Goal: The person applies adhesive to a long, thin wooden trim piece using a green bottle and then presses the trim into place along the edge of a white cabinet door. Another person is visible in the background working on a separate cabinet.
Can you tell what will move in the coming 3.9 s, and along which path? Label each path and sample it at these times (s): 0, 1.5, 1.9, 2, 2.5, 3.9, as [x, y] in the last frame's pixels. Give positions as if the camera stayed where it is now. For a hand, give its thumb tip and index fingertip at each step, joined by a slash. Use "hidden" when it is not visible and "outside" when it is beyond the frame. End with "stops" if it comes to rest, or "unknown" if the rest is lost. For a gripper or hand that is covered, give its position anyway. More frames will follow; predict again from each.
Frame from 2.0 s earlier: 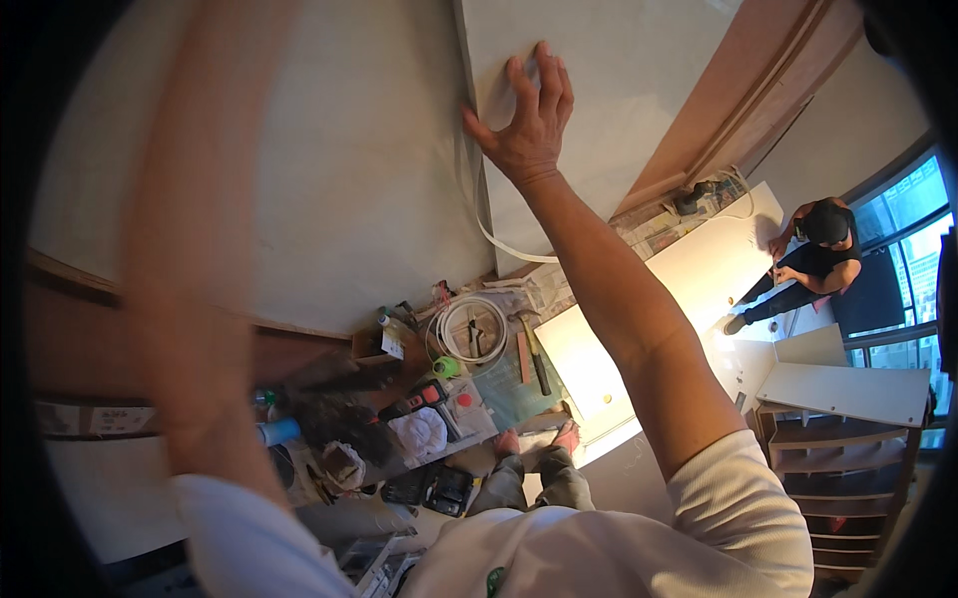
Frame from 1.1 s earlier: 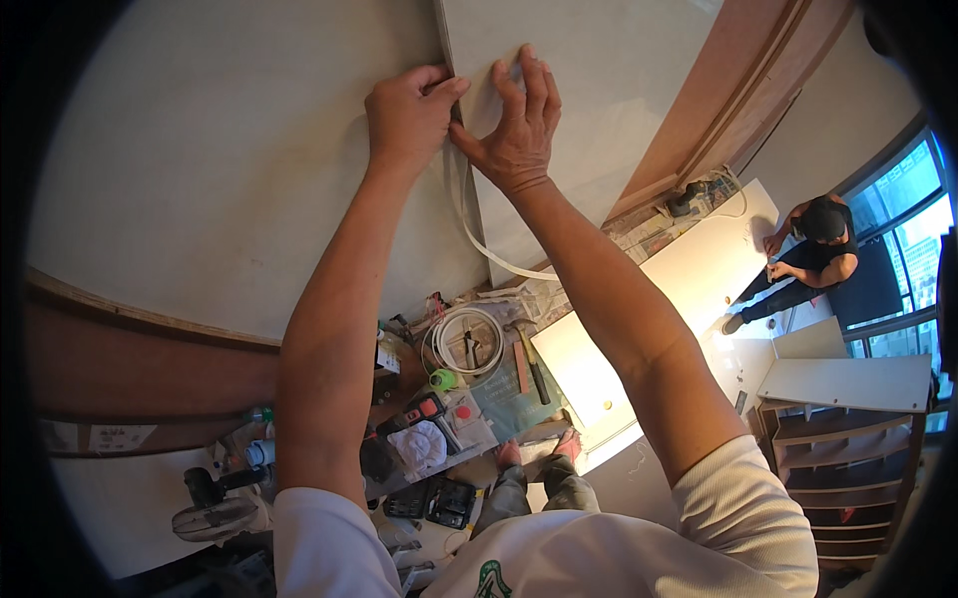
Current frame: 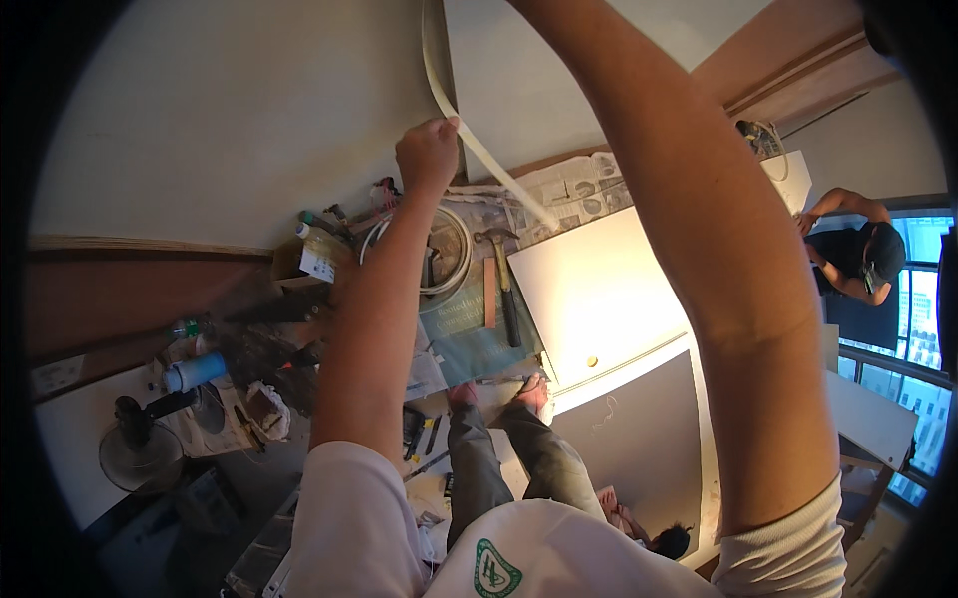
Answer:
long white edge trim strip: [436, 82] [425, 86] [437, 83] [435, 83] [437, 62] [473, 60]
left hand: [456, 123]/[447, 130] [442, 121]/[432, 123] [453, 117]/[443, 118] [451, 120]/[445, 116] [459, 128]/[447, 125] [473, 120]/[462, 116]

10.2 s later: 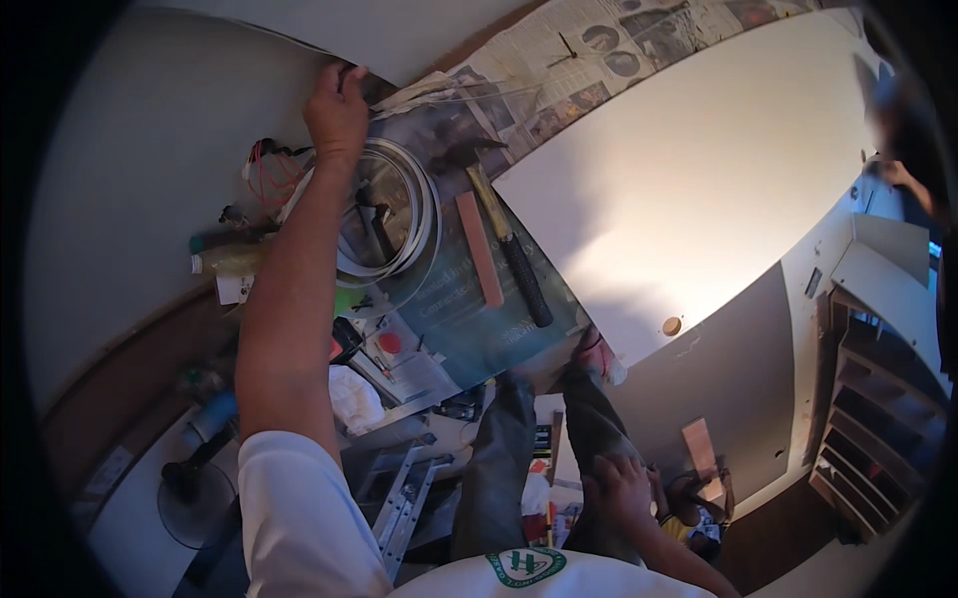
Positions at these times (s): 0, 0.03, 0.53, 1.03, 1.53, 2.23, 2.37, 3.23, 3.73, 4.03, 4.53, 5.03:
long white edge trim strip: [284, 39] [289, 37] [302, 39] [261, 24] [239, 24] [197, 7] hidden hidden hidden hidden hidden hidden
left hand: [356, 67]/[351, 65] [357, 68]/[352, 65] [363, 72]/[357, 70] [359, 79]/[336, 58] [344, 82]/[311, 43] [328, 84]/[298, 25] [306, 81]/[264, 35] [388, 238]/[371, 198] [431, 518]/[429, 511] [423, 510]/[427, 498] [478, 561]/[493, 531] [502, 522]/[524, 488]
right hand: [590, 480]/[597, 465] [588, 480]/[594, 465] [595, 478]/[601, 469] [596, 475]/[601, 466] [590, 472]/[596, 465] [588, 474]/[593, 466] [590, 473]/[594, 467] [604, 458]/[609, 450] [672, 483]/[679, 471] [700, 435]/[702, 420] [741, 439]/[740, 416] [729, 447]/[726, 437]

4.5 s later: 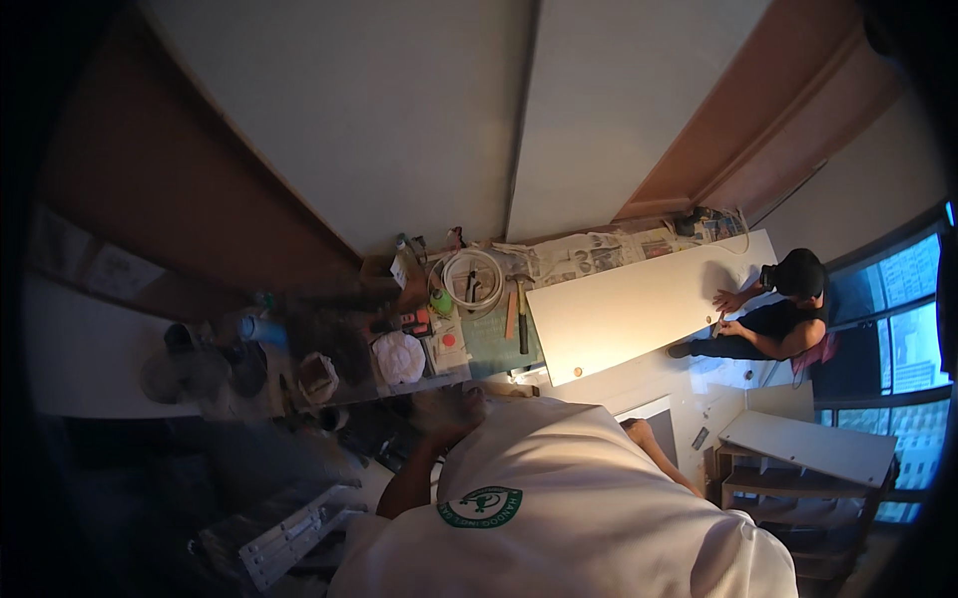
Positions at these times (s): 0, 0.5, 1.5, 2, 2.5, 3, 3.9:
left hand: [479, 426]/[480, 431] [483, 432]/[488, 440] [503, 462]/[470, 452] [502, 463]/[474, 453] [499, 463]/[473, 455] [496, 454]/[471, 444] [495, 241]/[489, 222]
right hand: [615, 434]/[616, 430] [612, 459]/[610, 458] [538, 255]/[528, 234] [535, 233]/[526, 216] [532, 243]/[524, 228] [538, 217]/[526, 200] [579, 493]/[584, 492]

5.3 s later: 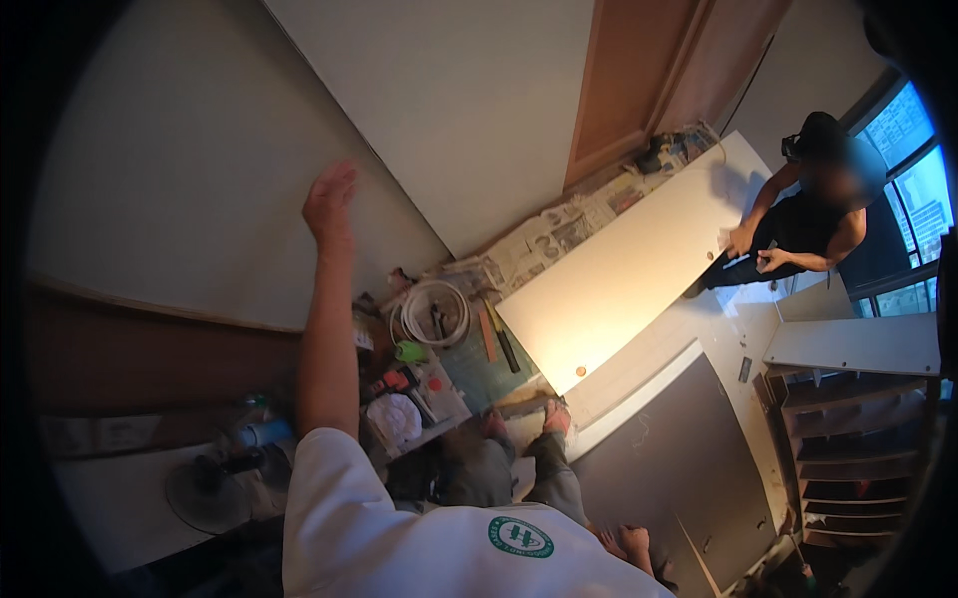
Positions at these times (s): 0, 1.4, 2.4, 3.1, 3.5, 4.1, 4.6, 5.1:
long white edge trim strip: [322, 84] outside hidden hidden hidden hidden hidden hidden
left hand: [341, 172]/[340, 161] outside outside outside outside outside outside outside

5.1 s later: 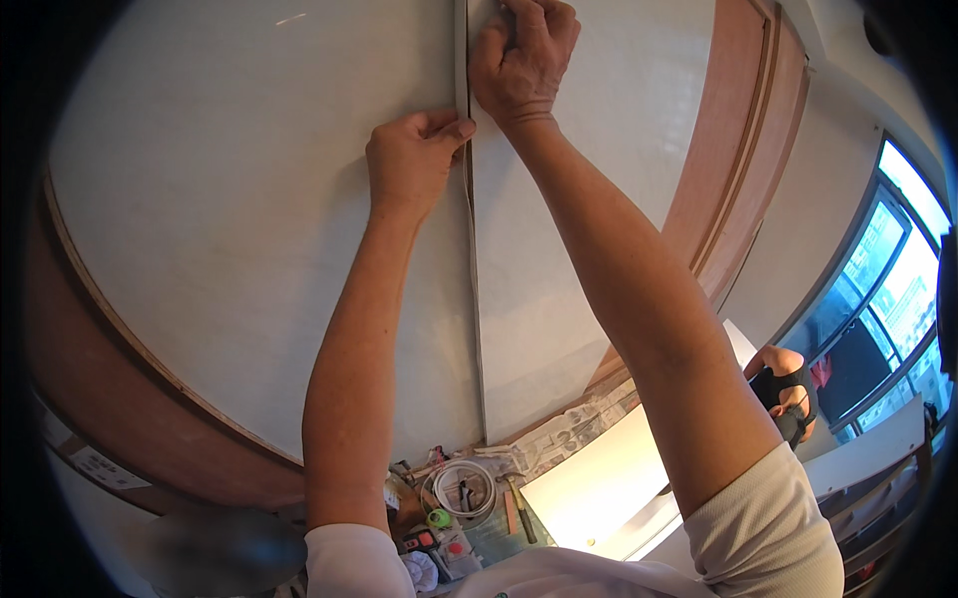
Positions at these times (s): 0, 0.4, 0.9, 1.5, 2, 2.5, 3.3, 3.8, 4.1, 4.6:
long white edge trim strip: [463, 108] [459, 108] [460, 178] [472, 178] [472, 143] [476, 142] [483, 218] [481, 242] [473, 246] [464, 227]
left hand: [471, 125]/[455, 123] [471, 119]/[459, 118] [462, 184]/[457, 180] [475, 196]/[467, 189] [481, 156]/[469, 150] [482, 163]/[478, 163] [489, 246]/[479, 237] [474, 269]/[473, 253] [466, 277]/[463, 255] [461, 281]/[449, 265]
right hand: [500, 23]/outside [486, 20]/outside [452, 35]/outside [462, 29]/outside [465, 30]/outside [468, 31]/outside [467, 33]/outside [461, 35]/outside [457, 37]/outside [443, 43]/[473, 4]

